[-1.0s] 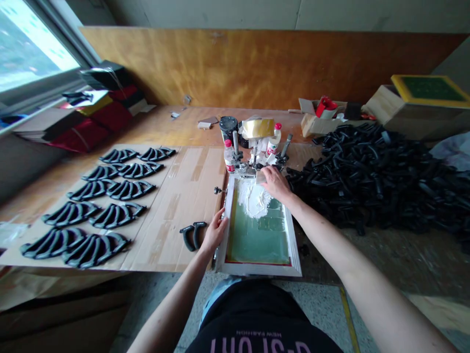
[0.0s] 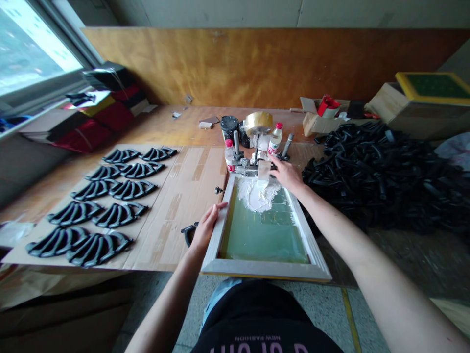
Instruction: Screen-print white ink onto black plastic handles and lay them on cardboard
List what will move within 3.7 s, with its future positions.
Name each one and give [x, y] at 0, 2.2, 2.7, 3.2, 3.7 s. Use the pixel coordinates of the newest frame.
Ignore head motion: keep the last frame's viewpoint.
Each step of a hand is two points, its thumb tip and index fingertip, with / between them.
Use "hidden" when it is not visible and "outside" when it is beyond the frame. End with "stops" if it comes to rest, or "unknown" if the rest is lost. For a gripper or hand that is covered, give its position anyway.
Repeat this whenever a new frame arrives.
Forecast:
screen-printing frame with yellow edge: [263, 224] [263, 224] [265, 197] [262, 219] [257, 225]
small squeegee: [264, 171] [264, 171] [264, 171] [264, 171] [256, 199]
left hand: [218, 206]/[226, 204] [214, 205]/[225, 208] [209, 181]/[223, 183] [215, 201]/[224, 203] [228, 223]/[226, 213]

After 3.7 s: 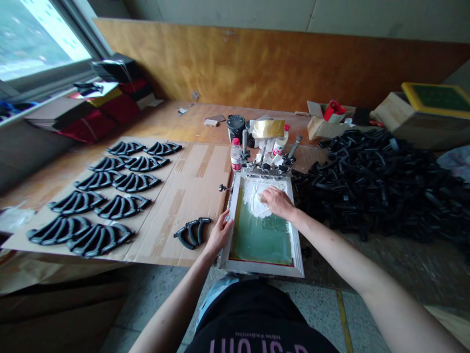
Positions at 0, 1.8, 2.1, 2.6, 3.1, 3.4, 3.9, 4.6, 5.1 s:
screen-printing frame with yellow edge: [262, 224] [283, 176] [283, 176] [287, 182] [279, 195] [280, 196] [272, 217] [263, 223] [263, 224]
small squeegee: [264, 198] [273, 162] [273, 162] [273, 162] [273, 162] [273, 162] [273, 162] [265, 208] [266, 201]
black plastic handle: hidden [169, 251] [180, 239] stops
black plastic handle: hidden [306, 203] [304, 199] [265, 205] hidden hidden hidden hidden hidden
left hand: [233, 221]/[230, 211] [176, 248]/[185, 258] [186, 227]/[183, 242] [220, 169]/[233, 179] [218, 180]/[231, 182] [223, 180]/[232, 181] [223, 197]/[231, 199] [233, 219]/[230, 212] [232, 218]/[230, 211]
right hand: [268, 200]/[265, 200] [306, 208]/[309, 202] [297, 203]/[297, 191] [269, 211]/[265, 206] [257, 212]/[259, 204] [252, 225]/[251, 213] unknown

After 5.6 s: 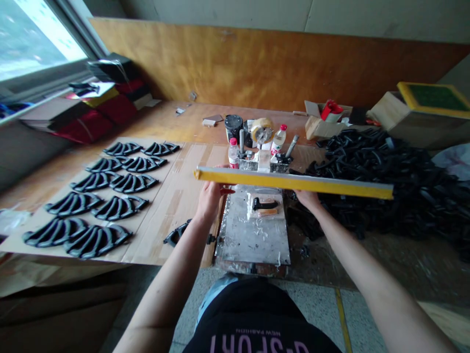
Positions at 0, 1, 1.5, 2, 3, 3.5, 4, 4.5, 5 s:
screen-printing frame with yellow edge: [283, 181] [284, 174] [284, 174] [269, 217] [260, 225] [273, 193] [290, 165] stops
small squeegee: [264, 161] [264, 161] [264, 161] [264, 161] [263, 207] [265, 163] stops
black plastic handle: [195, 229] [195, 229] [195, 229] [195, 229] [195, 229] [195, 229] [195, 229] [177, 233] [182, 221]
black plastic handle: [264, 205] [169, 241] [165, 243] stops
black plastic handle: hidden [303, 214] [261, 204] hidden hidden hidden [244, 238] [141, 265] [134, 246]
left hand: [219, 171]/[228, 171] [173, 243]/[175, 258] [204, 180]/[207, 184] [221, 198]/[230, 200] [230, 219]/[226, 212] [216, 176]/[228, 179] [235, 225]/[243, 230] [156, 257]/[167, 266] [161, 245]/[169, 258]
right hand: [292, 185]/[290, 183] [300, 213]/[299, 211] [265, 210]/[257, 205] unknown

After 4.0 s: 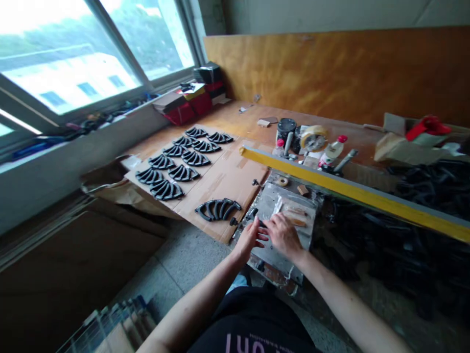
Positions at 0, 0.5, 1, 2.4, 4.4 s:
black plastic handle: [225, 208] [206, 203] [211, 195] [221, 156] [248, 141]
black plastic handle: [218, 208] [218, 208] [218, 205] [223, 161] [244, 139]
black plastic handle: [211, 209] [211, 209] [211, 209] [217, 157] [240, 138]
black plastic handle: [203, 212] [203, 212] [203, 212] [210, 156] [236, 138]
black plastic handle: [260, 225] [185, 218] [185, 204] [198, 149] [232, 137]
left hand: [256, 217]/[262, 226] [192, 218]/[197, 229] [198, 211]/[199, 223] [226, 173]/[222, 166] unknown
right hand: [266, 225]/[265, 222] [217, 213]/[219, 207] [215, 209]/[218, 207] [233, 196]/[236, 189] [329, 249]/[326, 245]

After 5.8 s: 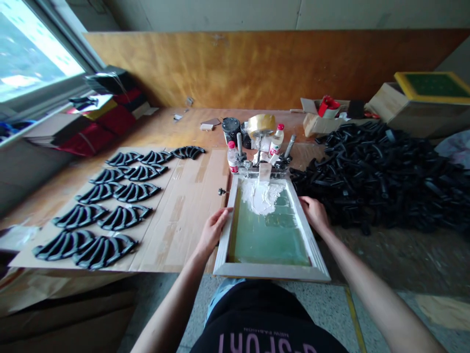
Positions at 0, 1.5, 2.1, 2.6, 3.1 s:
screen-printing frame with yellow edge: [267, 225] [274, 201] [278, 179] [278, 179] [270, 218]
black plastic handle: hidden hidden [216, 220] [200, 231] [200, 231]
left hand: [228, 211]/[232, 209] [215, 186]/[226, 186] [224, 222]/[227, 230] unknown

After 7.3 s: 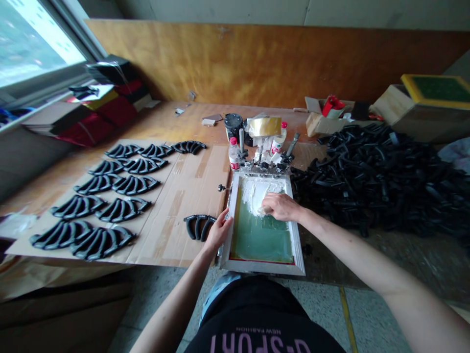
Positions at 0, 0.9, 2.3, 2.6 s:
screen-printing frame with yellow edge: [263, 222] [286, 181] [284, 173] [268, 218]
small squeegee: [264, 207] [267, 159] stops
left hand: [232, 218]/[229, 210] [218, 170]/[227, 169] [217, 167]/[232, 177] [220, 202]/[229, 202]
right hand: [267, 208]/[265, 210] [286, 191]/[286, 186] [271, 207]/[266, 203] unknown

